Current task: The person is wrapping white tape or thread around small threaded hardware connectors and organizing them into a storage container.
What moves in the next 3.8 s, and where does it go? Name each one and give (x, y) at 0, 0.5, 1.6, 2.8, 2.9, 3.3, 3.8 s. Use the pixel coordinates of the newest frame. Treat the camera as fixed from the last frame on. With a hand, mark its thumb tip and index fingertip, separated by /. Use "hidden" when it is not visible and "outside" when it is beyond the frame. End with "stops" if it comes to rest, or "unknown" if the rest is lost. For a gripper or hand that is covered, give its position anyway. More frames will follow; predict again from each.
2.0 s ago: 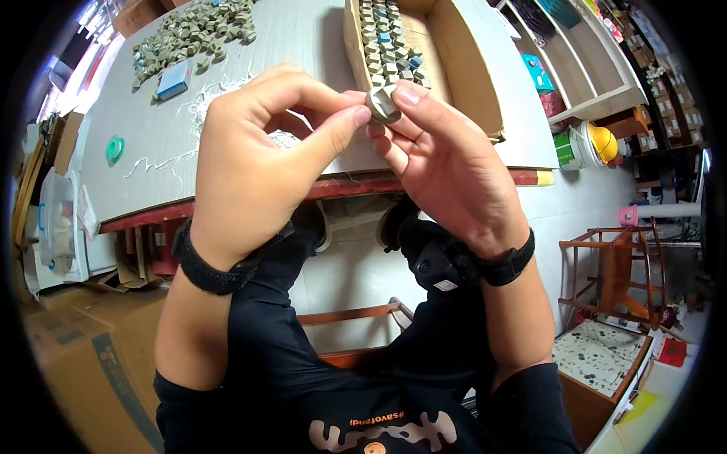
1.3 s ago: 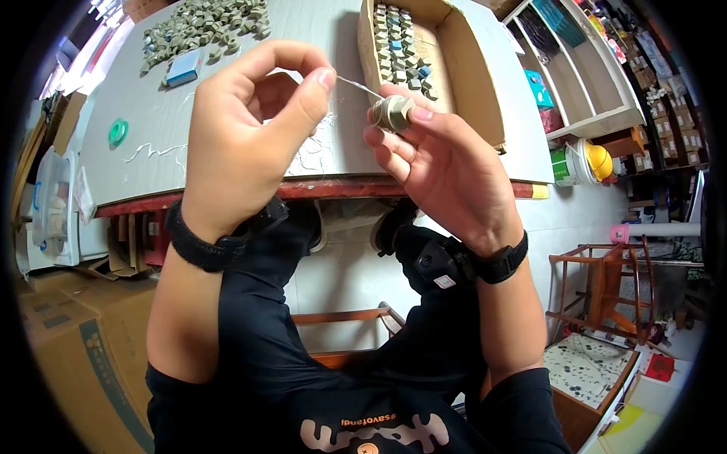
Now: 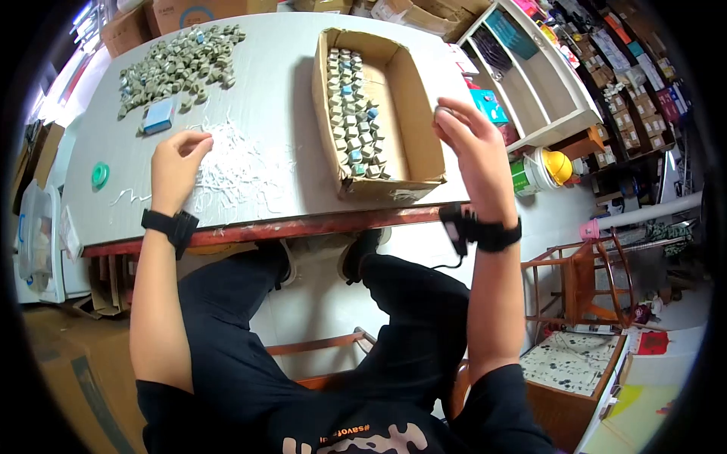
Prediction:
grey threaded pipe plug: (440, 112) (381, 99) hidden hidden hidden hidden hidden
grey threaded pipe plug: hidden hidden hidden hidden hidden (315, 109) (349, 178)
left hand: (208, 141)/(207, 140) (191, 126)/(197, 130) (189, 86)/(186, 96) (225, 55)/(218, 42) (234, 56)/(226, 42) (314, 132)/(313, 96) (337, 197)/(348, 160)
right hand: (444, 117)/(440, 103) (389, 100)/(383, 96) (285, 132)/(284, 137) (244, 193)/(240, 183) (256, 172)/(252, 165) (346, 149)/(337, 133) (362, 194)/(353, 171)

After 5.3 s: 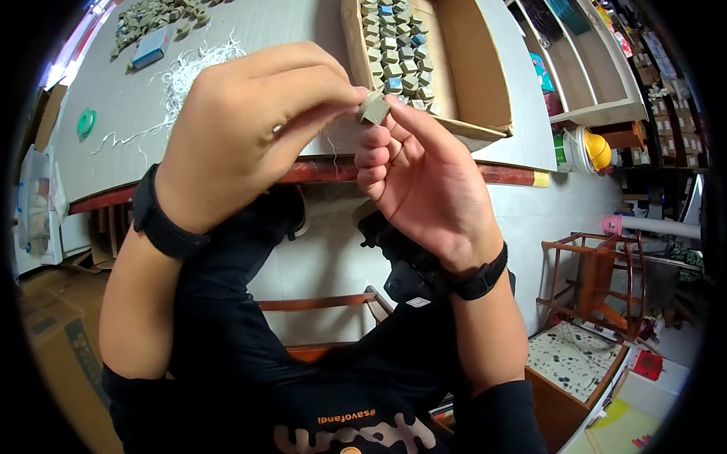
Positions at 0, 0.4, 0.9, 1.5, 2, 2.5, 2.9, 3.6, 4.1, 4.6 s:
grey threaded pipe plug: (374, 109) (384, 111) (390, 117) (389, 128) (386, 127) (359, 130) (351, 140) (420, 84) (440, 72) (423, 88)
thin white tape strand: hidden hidden hidden hidden (373, 115) (350, 103) (323, 91) (334, 51) (219, 36) hidden
left hand: (328, 106)/(354, 89) (340, 96)/(361, 81) (335, 116)/(370, 101) (349, 105)/(372, 94) (341, 128)/(359, 115) (331, 94)/(328, 83) (294, 55)/(301, 57) (252, 33)/(270, 44) (208, 27)/(220, 48) (265, 46)/(281, 17)
right hand: (405, 98)/(382, 112) (420, 96)/(396, 113) (422, 102)/(400, 118) (427, 109)/(408, 131) (415, 114)/(394, 131) (374, 134)/(350, 108) (366, 158)/(356, 99) (438, 106)/(434, 65) (489, 89)/(445, 65) (478, 77)/(421, 85)

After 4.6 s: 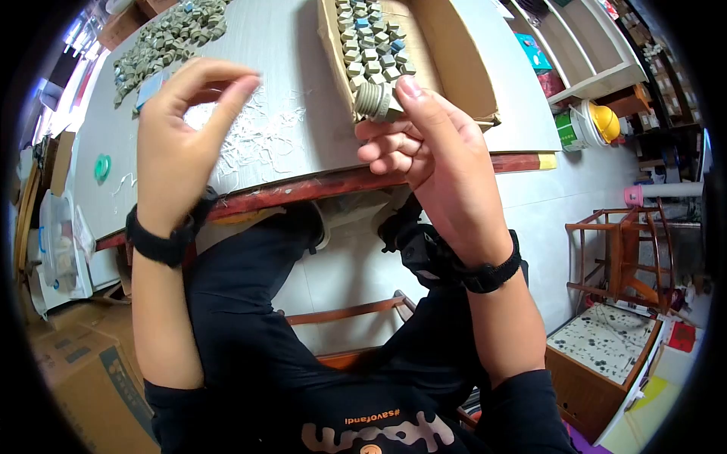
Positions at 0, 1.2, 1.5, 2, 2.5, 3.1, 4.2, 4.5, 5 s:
grey threaded pipe plug: (378, 101) (270, 63) (176, 83) (136, 99) (159, 80) (171, 78) (408, 7) (391, 18) (391, 18)
left hand: (243, 90)/(250, 61) (230, 81)/(247, 55) (161, 94)/(166, 81) (124, 111)/(130, 107) (145, 90)/(152, 86) (158, 86)/(162, 81) (519, 1)/outside outside outside
right hand: (425, 78)/(378, 97) (291, 144)/(295, 152) (221, 65)/(229, 74) (205, 37)/(222, 43) (253, 25)/(252, 40) (254, 23)/(252, 19) (409, 3)/(406, 2) (390, 16)/(394, 16) (387, 17)/(391, 19)

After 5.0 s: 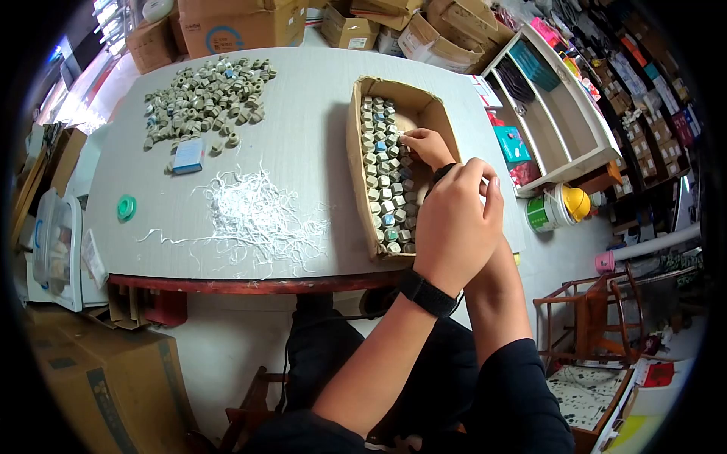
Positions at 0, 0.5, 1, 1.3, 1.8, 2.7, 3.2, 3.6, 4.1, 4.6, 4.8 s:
grey threaded pipe plug: (233, 141) (233, 141) (233, 141) (233, 141) (233, 141) (252, 139) (281, 138) (458, 151) (470, 136) (409, 112) (402, 127)
grey threaded pipe plug: (216, 149) (216, 149) (216, 149) (216, 149) (216, 149) (222, 142) (242, 114) (416, 130) (358, 129) (315, 131) (320, 129)
left hand: (492, 183)/(488, 179) (484, 181)/(480, 178) (372, 133)/(362, 129) (270, 132)/(265, 128) (245, 129)/(242, 130) (173, 141)/(182, 143) (208, 130)/(221, 103) (403, 121)/(418, 112) (383, 123)/(403, 124) (335, 125)/(321, 121) (340, 127)/(327, 118)
right hand: (401, 139)/(402, 139) (428, 122)/(421, 125) (290, 96)/(296, 112) (259, 115)/(264, 120) (212, 156)/(226, 153) (220, 149)/(217, 137) (241, 137)/(249, 108) (497, 143)/(469, 128) (497, 140)/(478, 120) (411, 113)/(410, 115) (404, 121)/(404, 123)

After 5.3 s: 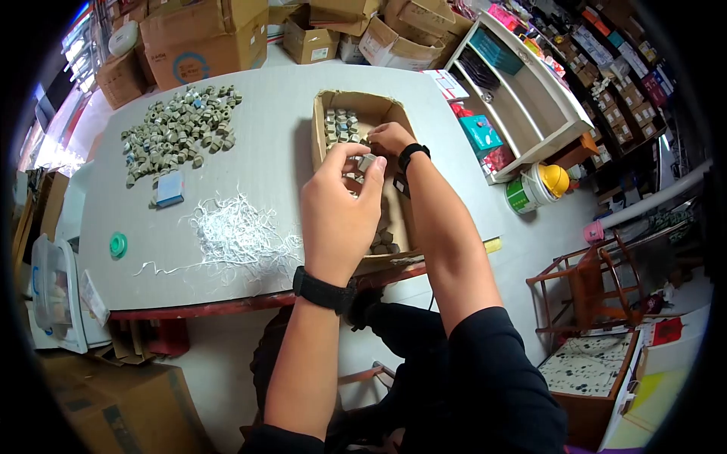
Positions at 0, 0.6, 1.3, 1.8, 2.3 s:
grey threaded pipe plug: (367, 163) (361, 152) (365, 127) (364, 132) (365, 137)
left hand: (380, 162)/(367, 157) (377, 155)/(345, 141) (378, 171)/(365, 169) (378, 170)/(366, 171) (382, 169)/(372, 170)
right hand: (369, 138)/(370, 138) (372, 144)/(352, 145) (366, 125)/(368, 124) (364, 129)/(368, 129) (364, 136)/(368, 137)

